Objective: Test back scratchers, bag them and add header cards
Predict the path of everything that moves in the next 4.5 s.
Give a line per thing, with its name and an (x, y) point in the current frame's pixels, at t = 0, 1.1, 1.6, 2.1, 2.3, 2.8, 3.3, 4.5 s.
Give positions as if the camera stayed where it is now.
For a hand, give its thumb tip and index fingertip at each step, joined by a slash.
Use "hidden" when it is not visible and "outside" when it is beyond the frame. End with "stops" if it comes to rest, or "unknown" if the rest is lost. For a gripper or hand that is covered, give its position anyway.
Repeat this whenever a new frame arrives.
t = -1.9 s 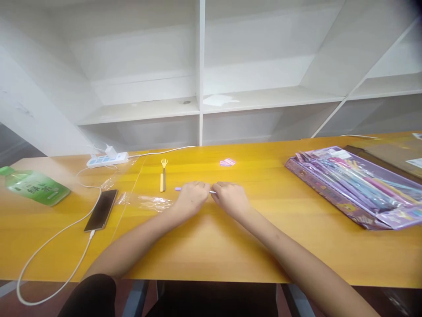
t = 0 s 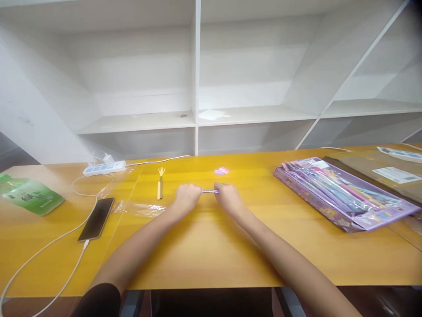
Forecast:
purple telescopic back scratcher: (206, 191) (217, 196) (219, 199) (217, 191) (199, 199) (198, 203) (200, 202) (220, 200)
clear plastic sleeve bag: (140, 209) (140, 209) (140, 209) (140, 209) (140, 209) (140, 209) (140, 209) (155, 193)
left hand: (194, 193)/(196, 196) (149, 196)/(150, 199) (148, 196)/(146, 201) (174, 199)/(171, 192) (191, 200)/(189, 204) (193, 204)/(192, 204) (197, 203)/(199, 201) (166, 210)/(171, 208)
right hand: (216, 191)/(214, 195) (291, 200)/(294, 206) (297, 205)/(298, 209) (266, 188)/(263, 192) (217, 199)/(214, 201) (214, 204)/(214, 202) (214, 203)/(212, 195) (217, 188)/(212, 194)

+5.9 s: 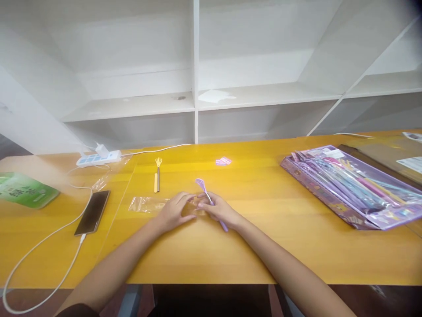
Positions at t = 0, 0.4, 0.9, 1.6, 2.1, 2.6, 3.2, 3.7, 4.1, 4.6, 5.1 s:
purple telescopic back scratcher: (212, 204) (215, 200) (218, 201) (216, 206) (216, 205) (214, 205) (212, 208) (221, 199) (216, 206) (216, 204) (217, 208)
clear plastic sleeve bag: (165, 205) (158, 208) (178, 200) (179, 200) (170, 203) (166, 218) (169, 215) (162, 209) (164, 214) stops
left hand: (196, 217)/(196, 197) (188, 209)/(189, 206) (189, 211)/(192, 195) (185, 214)/(189, 195) (170, 208)/(178, 195) (197, 226)/(198, 206) (195, 223)/(199, 206) (187, 210)/(190, 198) (189, 212)/(192, 200) stops
right hand: (198, 203)/(198, 198) (205, 202)/(202, 195) (204, 198)/(210, 199) (205, 206)/(209, 204) (206, 194)/(208, 198) (199, 204)/(203, 201) (195, 214)/(201, 206) (217, 199)/(213, 203) (212, 207)/(208, 210) (214, 205)/(210, 206) (215, 208)/(217, 214)

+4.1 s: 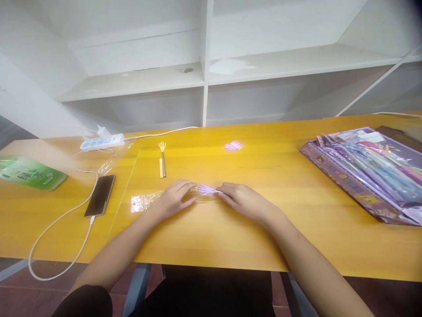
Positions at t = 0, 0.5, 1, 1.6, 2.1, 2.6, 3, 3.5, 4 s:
left hand: (195, 198)/(199, 186) (195, 198)/(198, 186) (198, 200)/(199, 185) (199, 200)/(201, 185) (198, 199)/(200, 184) (200, 201)/(202, 184) (195, 207)/(196, 179) (184, 201)/(188, 192) (187, 198)/(192, 188)
right hand: (220, 193)/(215, 196) (222, 192)/(217, 192) (222, 195)/(224, 200) (220, 195)/(222, 200) (220, 195)/(221, 200) (219, 195)/(215, 198) (218, 195)/(213, 196) stops

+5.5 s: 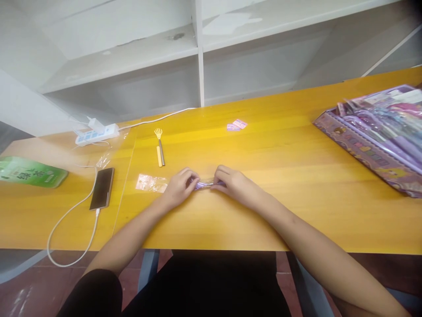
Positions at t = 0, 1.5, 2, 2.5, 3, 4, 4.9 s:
purple telescopic back scratcher: (215, 185) (191, 183) (178, 181) (177, 181) (181, 179) stops
clear plastic sleeve bag: (171, 186) (170, 177) (175, 179) (175, 179) (178, 176) (177, 178) (177, 180)
left hand: (199, 179)/(198, 181) (191, 174)/(191, 176) (198, 180)/(198, 183) (199, 182)/(199, 183) (199, 188)/(202, 184) (201, 190)/(200, 186) (206, 200)/(200, 198)
right hand: (212, 186)/(216, 186) (219, 189)/(214, 194) (206, 189)/(209, 191) (208, 188)/(205, 180) (212, 178)/(212, 182) (202, 182)/(202, 181) (204, 195)/(206, 196)

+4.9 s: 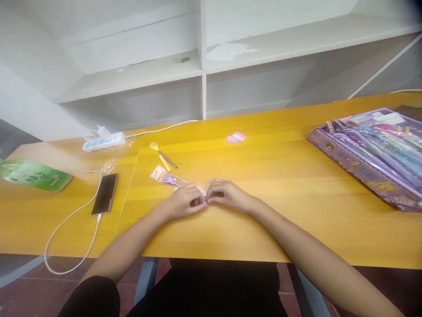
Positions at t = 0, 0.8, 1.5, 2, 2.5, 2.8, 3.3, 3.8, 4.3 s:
purple telescopic back scratcher: (185, 189) (184, 190) (183, 190) (182, 191) (184, 193) (209, 221) (224, 217) (222, 217) (220, 218)
clear plastic sleeve bag: (181, 187) (179, 187) (178, 188) (177, 188) (179, 190) (207, 217) (226, 212) (224, 212) (223, 214)
left hand: (208, 207)/(202, 206) (204, 203)/(197, 203) (202, 204)/(199, 202) (201, 204)/(207, 198) (204, 205)/(207, 206) (227, 242)/(235, 245) (220, 211)/(224, 212) (210, 179)/(214, 171) (208, 176)/(212, 173)
right hand: (206, 202)/(208, 203) (201, 195)/(203, 189) (204, 194)/(201, 192) (213, 191)/(205, 188) (210, 195)/(205, 197) (208, 195)/(208, 194) (217, 179)/(217, 164) (219, 172)/(218, 168) (218, 173)/(218, 167)

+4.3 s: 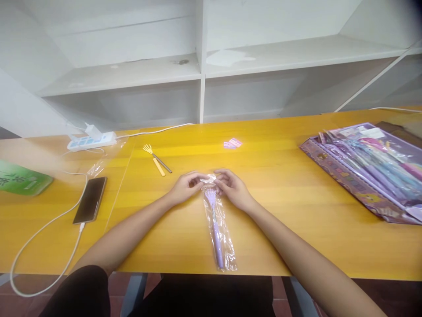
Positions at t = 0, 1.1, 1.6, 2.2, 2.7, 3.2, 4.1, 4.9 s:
purple telescopic back scratcher: (216, 228) (211, 234) (214, 234) (211, 228) (213, 228) (212, 229) (216, 235) (218, 237)
clear plastic sleeve bag: (218, 224) (213, 229) (217, 227) (213, 221) (215, 222) (214, 223) (218, 231) (220, 232)
pink header card: (235, 142) (235, 142) (235, 142) (234, 143) (236, 144) (235, 135) (210, 176) (210, 180)
left hand: (204, 183)/(208, 179) (200, 175)/(196, 174) (206, 185)/(210, 181) (196, 177)/(205, 171) (192, 172)/(206, 170) (190, 172)/(206, 169) (188, 170)/(209, 175) (192, 171)/(212, 177)
right hand: (215, 180)/(214, 174) (215, 186)/(213, 188) (218, 182)/(212, 173) (234, 145)/(237, 139) (235, 147)/(238, 143) (235, 138)/(239, 134) (214, 176)/(214, 172) (216, 177)/(204, 175)

